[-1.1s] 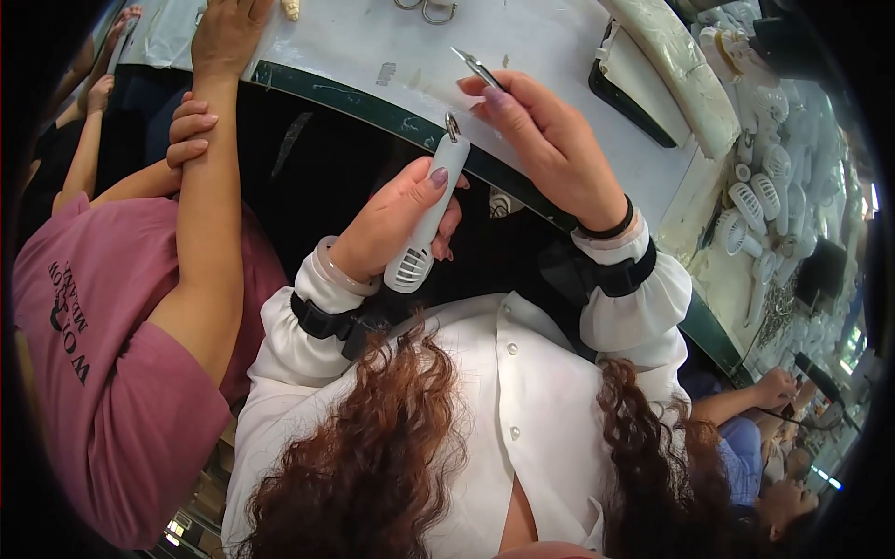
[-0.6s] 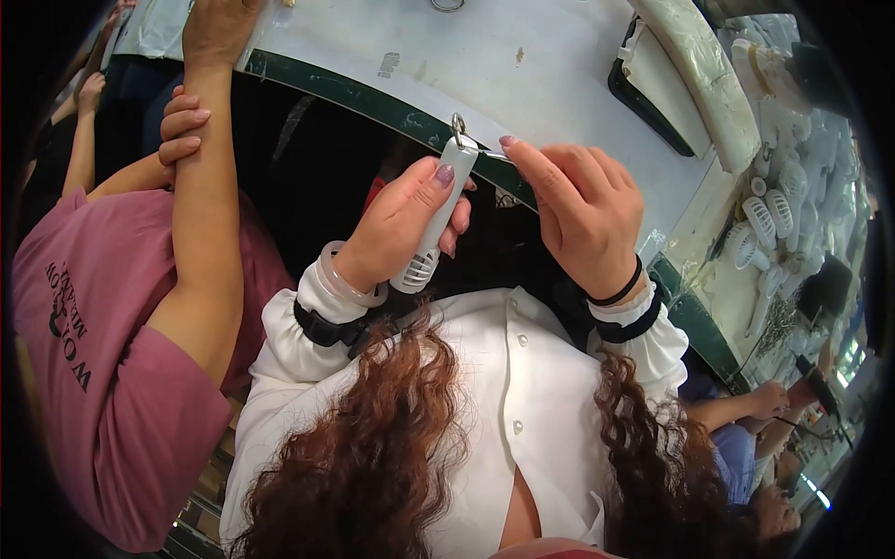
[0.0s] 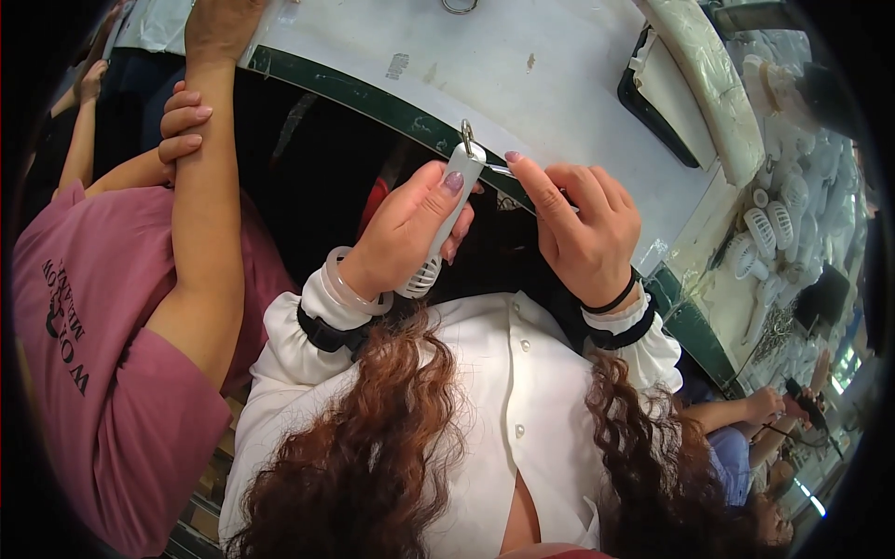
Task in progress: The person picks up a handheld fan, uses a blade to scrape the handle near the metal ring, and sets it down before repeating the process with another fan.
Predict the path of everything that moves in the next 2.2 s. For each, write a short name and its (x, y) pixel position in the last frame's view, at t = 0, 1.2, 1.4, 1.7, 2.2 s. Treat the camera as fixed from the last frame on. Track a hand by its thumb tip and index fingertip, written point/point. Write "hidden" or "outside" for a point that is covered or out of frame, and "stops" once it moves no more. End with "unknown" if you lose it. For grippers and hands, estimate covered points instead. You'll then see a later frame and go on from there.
thin metal scraping blade: (503, 170) (499, 236) (500, 236) (499, 235) hidden
right hand: (548, 193)/(519, 158) (510, 212)/(485, 173) (509, 211)/(485, 174) (511, 209)/(487, 171) (546, 182)/(514, 147)

